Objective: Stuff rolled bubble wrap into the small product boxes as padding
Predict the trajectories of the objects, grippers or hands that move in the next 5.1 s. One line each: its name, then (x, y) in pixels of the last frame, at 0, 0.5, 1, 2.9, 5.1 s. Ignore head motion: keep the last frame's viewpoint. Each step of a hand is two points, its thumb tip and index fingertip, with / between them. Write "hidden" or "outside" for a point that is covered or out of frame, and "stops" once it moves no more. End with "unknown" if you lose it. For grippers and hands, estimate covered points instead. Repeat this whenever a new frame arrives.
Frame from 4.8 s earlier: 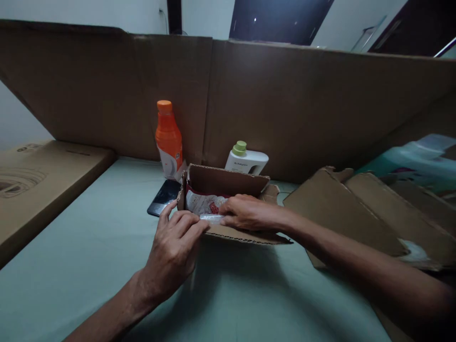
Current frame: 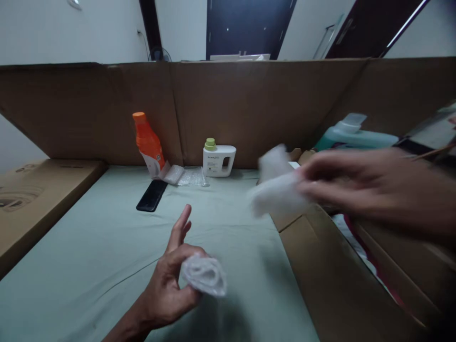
rolled bubble wrap piece: (204, 276) (183, 166) (190, 172) hidden hidden
loosely rolled bubble wrap piece: (276, 185) (189, 163) (208, 178) hidden hidden
bubble wrap strip: outside outside (451, 255) (189, 172) hidden
left hand: (208, 277)/(208, 262) (189, 167)/(176, 151) (226, 227)/(226, 212) (194, 193)/(191, 184) (188, 181)/(180, 171)
right hand: (279, 200)/(281, 204) outside outside (308, 168)/(308, 163) unknown

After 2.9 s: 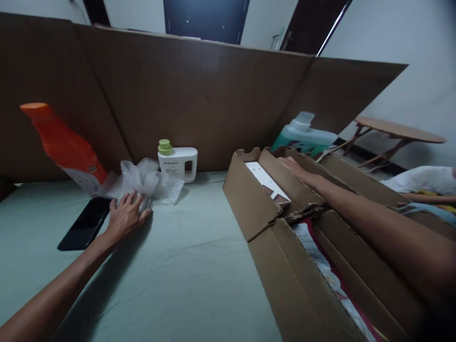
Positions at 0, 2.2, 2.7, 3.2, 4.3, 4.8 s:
left hand: (147, 208)/(144, 195) (133, 196)/(123, 181) (152, 242)/(154, 224) (177, 279)/(184, 260) (153, 281)/(146, 252) (147, 274)/(148, 250)

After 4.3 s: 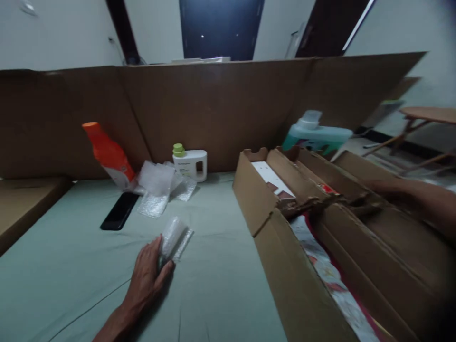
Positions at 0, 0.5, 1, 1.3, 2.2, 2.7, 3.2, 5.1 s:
small cardboard box with red-and-white pouch: (324, 280) (324, 280) (324, 280) (324, 280) (324, 280) (324, 280) (324, 280) (212, 200)
long bubble wrap strip: (175, 239) (171, 238) (167, 242) (103, 229) (159, 165) (152, 166) stops
curled bubble wrap sheet: hidden hidden (148, 148) (135, 187) (140, 197) stops
left hand: (168, 262)/(162, 237) (162, 255)/(164, 237) (158, 245)/(160, 219) (101, 235)/(103, 215) (158, 181)/(159, 165) (117, 227)/(121, 215) (117, 219)/(116, 207) (166, 236)/(163, 207)

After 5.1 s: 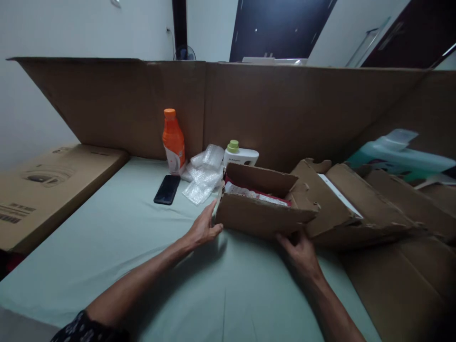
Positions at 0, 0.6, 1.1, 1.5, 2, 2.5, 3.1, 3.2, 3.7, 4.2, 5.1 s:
small cardboard box with red-and-white pouch: (262, 202) (263, 208) (259, 203) (237, 197) (227, 190) (219, 189) stops
long bubble wrap strip: (212, 158) (215, 158) (178, 274) (190, 302) (199, 244) (210, 267) (189, 275) (190, 274) (208, 262) (200, 262) (200, 262)
left hand: (219, 223)/(218, 197) (208, 158)/(212, 154) (172, 248)/(166, 256) (189, 270)/(185, 276) (188, 226)/(191, 227) (209, 257)/(206, 261) (186, 271)/(176, 274) (175, 276)/(167, 273) (165, 257)/(176, 243) (164, 268)/(173, 256) (162, 236)/(159, 216)
right hand: (275, 231)/(279, 221) (276, 238)/(278, 229) (273, 233)/(275, 224) (259, 231)/(261, 216) (241, 216)/(246, 207) (212, 272)/(214, 234) (223, 284)/(227, 247) (235, 276)/(231, 257) (248, 259)/(243, 242) (274, 262)/(270, 252) (240, 232)/(241, 218)

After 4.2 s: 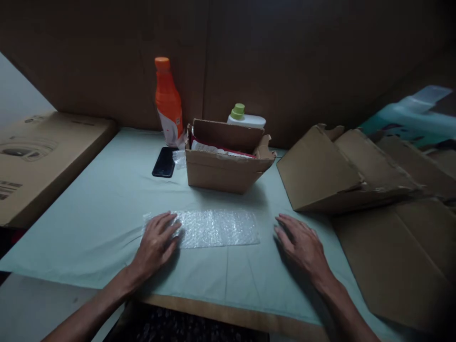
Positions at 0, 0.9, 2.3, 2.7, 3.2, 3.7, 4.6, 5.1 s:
long bubble wrap strip: (207, 229) (207, 229) (222, 235) (219, 239) (219, 239) (223, 233) (236, 259) (259, 132)
left hand: (172, 236)/(180, 225) (167, 207)/(161, 189) (204, 250)/(206, 223) (205, 271)/(212, 246) (206, 266)/(213, 244) (206, 246)/(195, 221) (223, 272)/(231, 231) (197, 165)/(204, 164)
right hand: (276, 226)/(272, 218) (244, 201)/(244, 188) (238, 287)/(231, 268) (228, 269)/(221, 266) (227, 263)/(219, 255) (226, 248)/(222, 237) (241, 266)/(236, 257) (267, 133)/(273, 129)

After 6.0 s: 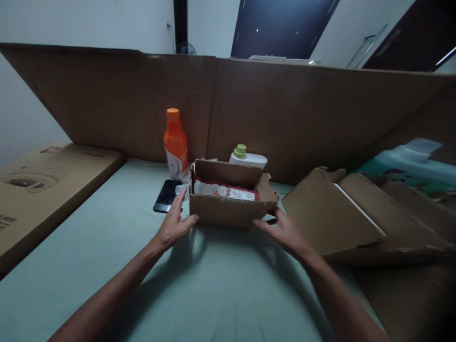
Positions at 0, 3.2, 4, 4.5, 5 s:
small cardboard box with red-and-white pouch: (229, 197) (73, 148) stops
small cardboard box with white carton: (346, 217) (333, 217) (236, 270) (211, 241) (216, 243)
small bubble wrap roll: hidden (204, 170) (204, 170) (204, 170) (252, 170)
right hand: (258, 215)/(260, 204) (347, 226)/(348, 219) (282, 317)/(277, 296) (260, 217)/(247, 212) (261, 185)/(258, 181)

